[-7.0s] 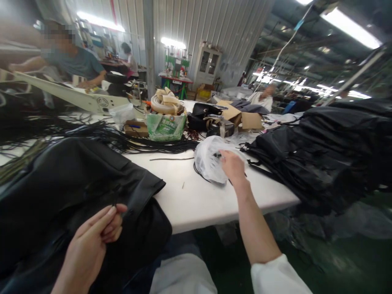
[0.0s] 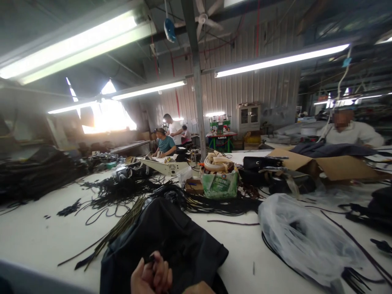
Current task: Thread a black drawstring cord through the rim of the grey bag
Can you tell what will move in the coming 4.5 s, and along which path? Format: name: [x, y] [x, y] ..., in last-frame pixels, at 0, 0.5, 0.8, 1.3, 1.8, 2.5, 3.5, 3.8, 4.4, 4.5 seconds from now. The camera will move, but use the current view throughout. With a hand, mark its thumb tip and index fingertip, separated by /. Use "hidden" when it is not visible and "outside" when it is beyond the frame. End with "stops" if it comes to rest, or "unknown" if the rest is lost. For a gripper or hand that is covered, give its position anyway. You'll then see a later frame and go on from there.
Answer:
black drawstring cord: hidden [181, 266] [188, 253] [183, 269] [180, 279] [179, 273] [180, 257] [179, 267] [181, 266] [183, 268]
small black plastic cord lock: hidden hidden hidden [178, 271] [177, 274] [178, 237] [170, 270] [171, 272] [173, 275] [175, 280]

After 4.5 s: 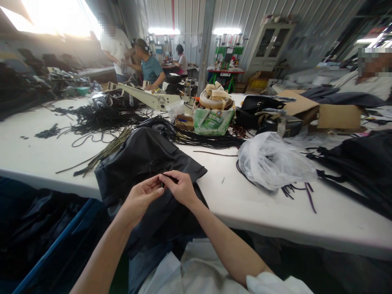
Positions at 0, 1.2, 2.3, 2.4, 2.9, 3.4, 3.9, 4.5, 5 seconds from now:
small black plastic cord lock: [162, 185] [157, 185] [162, 182] [162, 182] [163, 183] [163, 184] [162, 181] [154, 178] [157, 177]
left hand: [167, 187]/[164, 175] [159, 189]/[160, 176] [164, 187]/[166, 178] [164, 187]/[166, 180] [166, 187]/[168, 181] [166, 187]/[167, 175] [165, 186]/[167, 178] [156, 181]/[157, 174] [160, 180]/[159, 174]
right hand: [159, 178]/[158, 177] [160, 181]/[153, 181] [163, 179]/[159, 172] [163, 179]/[159, 172] [162, 178]/[159, 172] [161, 177]/[159, 169] [169, 172]/[163, 167] [166, 179]/[161, 174] [166, 179]/[164, 179]

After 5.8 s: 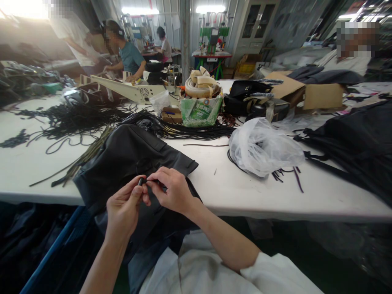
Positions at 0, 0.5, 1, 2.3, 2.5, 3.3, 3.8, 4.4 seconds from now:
black drawstring cord: [150, 181] [151, 182] [154, 180] [162, 184] [158, 189] [153, 193] stops
small black plastic cord lock: [140, 182] [143, 183] [148, 181] [147, 189] [145, 191] stops
left hand: [144, 186]/[143, 176] [146, 188]/[145, 177] [150, 185]/[149, 175] [144, 192]/[151, 185] [143, 194]/[150, 187] [147, 197]/[150, 187] stops
right hand: [149, 183]/[148, 183] [149, 182]/[148, 185] [151, 180]/[149, 183] [157, 196]/[152, 193] [156, 200]/[148, 197] [153, 195]/[153, 194] [153, 193]/[153, 195] [151, 196]/[150, 196]

